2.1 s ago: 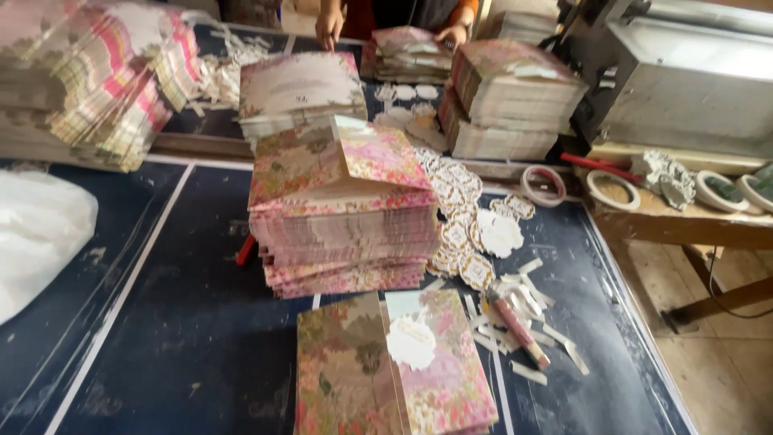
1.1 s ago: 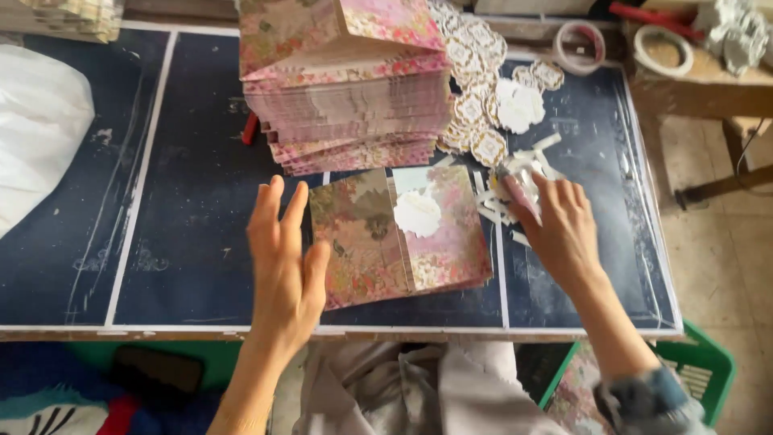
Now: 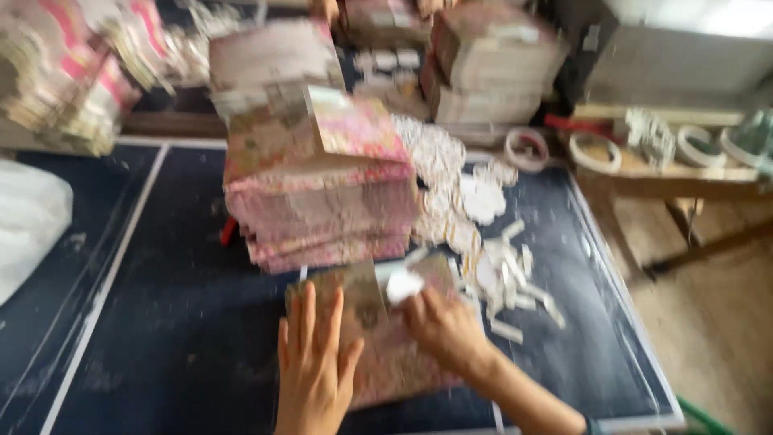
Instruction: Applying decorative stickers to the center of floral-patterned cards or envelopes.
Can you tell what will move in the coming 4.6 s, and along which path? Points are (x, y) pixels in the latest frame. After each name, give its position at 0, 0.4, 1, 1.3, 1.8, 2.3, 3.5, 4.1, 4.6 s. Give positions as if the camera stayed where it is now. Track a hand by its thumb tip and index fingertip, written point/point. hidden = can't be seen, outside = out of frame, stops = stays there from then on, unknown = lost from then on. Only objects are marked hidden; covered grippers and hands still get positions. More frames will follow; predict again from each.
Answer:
pink craft knife: (464, 319) (452, 332) (462, 329) (439, 307) (421, 313) (386, 322) (442, 297) (408, 299) (401, 299)
gold-edged white sticker: (405, 286) (417, 314) (430, 314) (408, 308) (371, 301) (386, 304) (408, 317) (384, 323) (379, 321)
left hand: (357, 344)/(337, 294) (374, 351)/(352, 297) (371, 337)/(352, 288) (369, 336)/(376, 326) (363, 313)/(363, 333) (374, 328)/(369, 298) (367, 340)/(359, 303) (357, 335)/(354, 307) (369, 334)/(355, 308)
right hand: (406, 308)/(414, 306) (436, 309)/(438, 325) (441, 309)/(436, 318) (430, 315)/(438, 326) (431, 324)/(423, 286) (401, 337)/(380, 304) (423, 315)/(437, 326) (393, 314)/(406, 313) (396, 315)/(401, 308)

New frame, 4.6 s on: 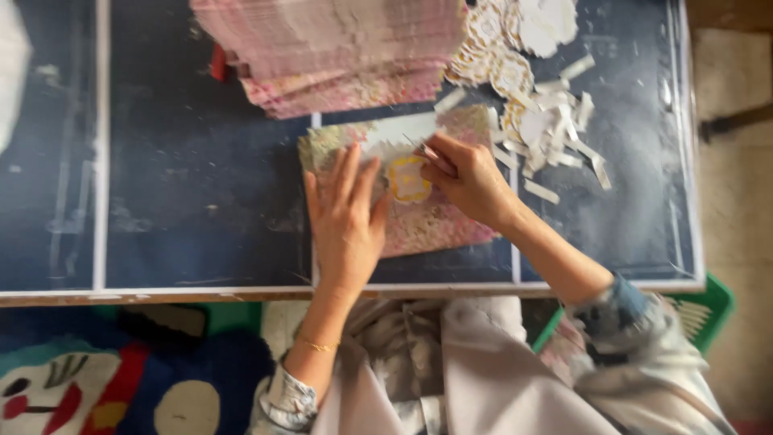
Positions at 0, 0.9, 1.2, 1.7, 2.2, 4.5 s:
left hand: (397, 193)/(382, 165) (398, 197)/(385, 168) (400, 198)/(385, 170) (396, 199)/(397, 170) (395, 202)/(397, 174) (354, 36)/outside
right hand: (427, 173)/(434, 166) (425, 174)/(436, 171) (429, 176)/(431, 159) (431, 171)/(447, 173) (421, 166)/(428, 167) (405, 204)/(416, 184)

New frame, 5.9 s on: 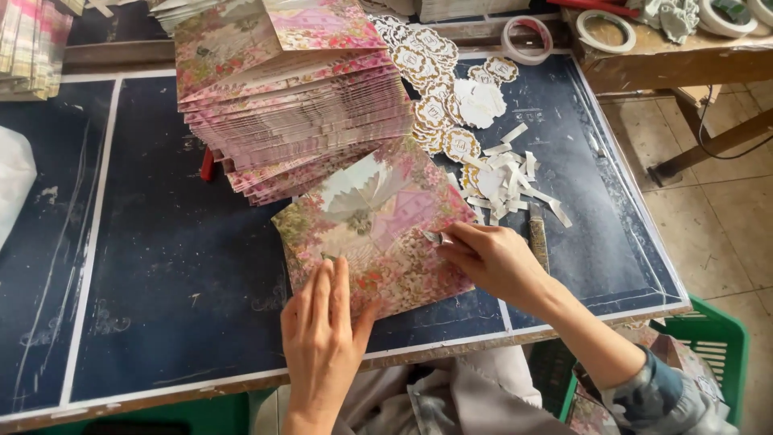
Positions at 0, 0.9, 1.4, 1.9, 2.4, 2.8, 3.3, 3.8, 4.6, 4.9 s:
pink craft knife: (440, 238) (470, 162) (484, 127) hidden hidden hidden (391, 224) hidden hidden (461, 207)
gold-edged white sticker: (461, 145) (461, 145) (459, 145) (461, 146) (407, 198) (386, 210) (381, 214) (373, 225) (363, 240) (416, 222)
floral gatefold card: (374, 227) (385, 246) (388, 247) (389, 244) (380, 248) stops
left hand: (384, 302)/(341, 258) (397, 276)/(381, 262) (390, 241)/(384, 242) (391, 240)/(384, 244) (375, 211)/(384, 236) (374, 225)/(375, 231) (390, 233)/(376, 242) (369, 231)/(369, 239) (381, 231)/(384, 222) (385, 233)/(386, 217)
right hand: (441, 249)/(467, 254) (463, 198)/(455, 196) (476, 143)/(498, 144) (466, 128)/(490, 145) (439, 206)/(430, 215) (425, 234)/(416, 210) (404, 239)/(392, 204) (486, 178)/(476, 177) (392, 220)/(396, 221) (444, 217)/(454, 230)

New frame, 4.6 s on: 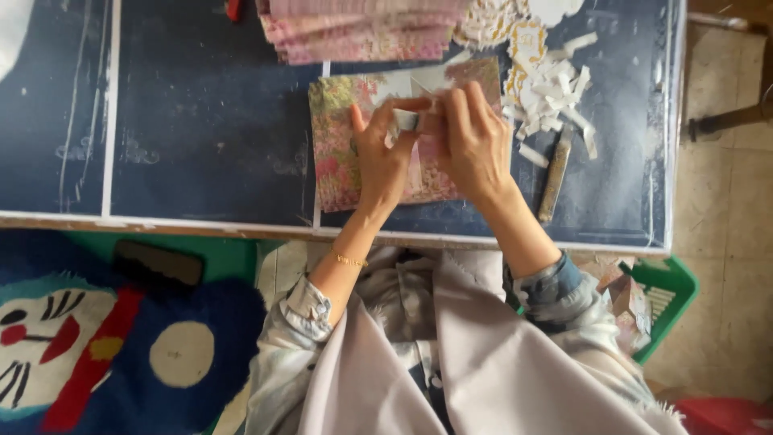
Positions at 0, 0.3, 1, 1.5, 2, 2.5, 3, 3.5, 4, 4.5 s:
pink craft knife: hidden (508, 109) (469, 98) (461, 106) (457, 108) (448, 105) (437, 111) hidden hidden hidden
gold-edged white sticker: (411, 118) (464, 113) (429, 116) (424, 125) (421, 127) (418, 128) (415, 129) (408, 130) hidden hidden
floral gatefold card: outside outside outside outside outside outside outside (404, 46) (418, 117) (415, 131)
left hand: (422, 117)/(429, 108) (425, 121)/(430, 103) (397, 135)/(393, 97) (399, 133)/(392, 96) (394, 133)/(392, 100) (406, 137)/(392, 101) (406, 136)/(392, 103) unknown
right hand: (437, 107)/(440, 109) (487, 116)/(494, 132) (446, 123)/(454, 117) (442, 132)/(447, 115) (438, 135)/(441, 115) (429, 135)/(429, 116) (430, 133)/(437, 120) (428, 141)/(431, 129) (525, 165)/(527, 155) (506, 81)/(529, 86)

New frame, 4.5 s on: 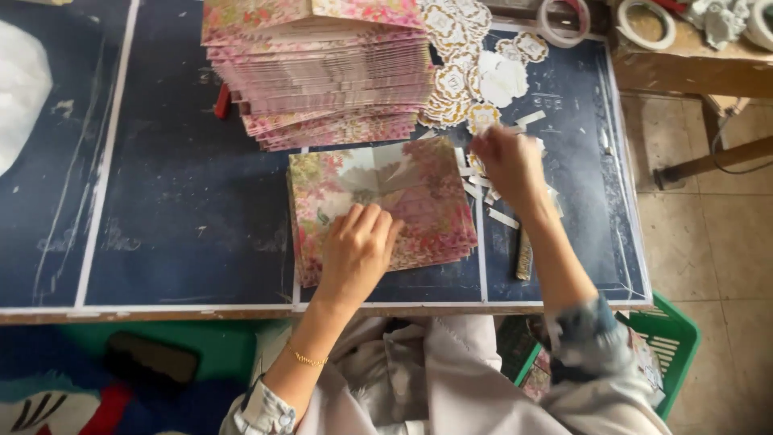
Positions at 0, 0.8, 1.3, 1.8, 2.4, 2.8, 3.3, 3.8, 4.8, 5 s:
pink craft knife: hidden hidden (392, 181) (379, 175) (411, 177) (430, 179) (407, 178) (401, 177) hidden hidden
gold-edged white sticker: (483, 118) (403, 178) (371, 162) (371, 168) (378, 174) (393, 185) (379, 196) (379, 195) (375, 175) (379, 166)
left hand: (406, 225)/(385, 223) (378, 183)/(386, 197) (365, 178)/(364, 164) (368, 181)/(364, 192) (365, 184)/(359, 208) (351, 210)/(367, 168) (353, 205)/(355, 178) (361, 204)/(354, 178) (372, 208)/(367, 169) (361, 178)/(363, 148)
right hand: (465, 152)/(487, 155) (414, 199)/(425, 197) (410, 199)/(398, 160) (388, 190)/(381, 151) (391, 199)/(396, 187) (409, 188)/(427, 195) (392, 195)/(404, 187) (395, 197)/(393, 171) (389, 195)/(386, 168) (377, 209)/(384, 163)

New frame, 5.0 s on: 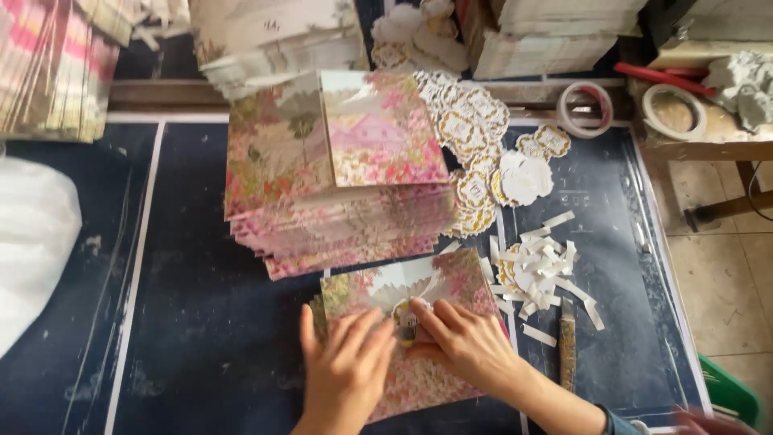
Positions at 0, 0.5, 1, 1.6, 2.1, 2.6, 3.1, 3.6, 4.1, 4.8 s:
pink craft knife: hidden hidden hidden hidden hidden hidden hidden (457, 315) (440, 318) (432, 307)
gold-edged white sticker: hidden hidden (531, 202) (520, 186) (471, 302) (430, 332) (426, 351) (419, 353) (405, 354) (407, 351)
floral gatefold card: (332, 139) (359, 194) (411, 332) (416, 332) (414, 338) (414, 338) (414, 338) (406, 333) stops
left hand: (390, 333)/(392, 307) (345, 243)/(352, 204) (404, 378)/(401, 356) (441, 336)/(427, 340) (420, 330)/(412, 304) (418, 321)/(419, 340) (407, 317)/(413, 346) (388, 354)/(387, 317) (398, 349)/(384, 315) (402, 349)/(396, 322)
right hand: (406, 349)/(412, 299) (410, 353)/(422, 314) (554, 397)/(547, 369) (518, 198)/(535, 180) (480, 267)/(489, 261) (454, 323)/(426, 298) (439, 336)/(447, 337) (436, 329)/(453, 330) (421, 332)/(429, 324) (424, 326)/(426, 306)

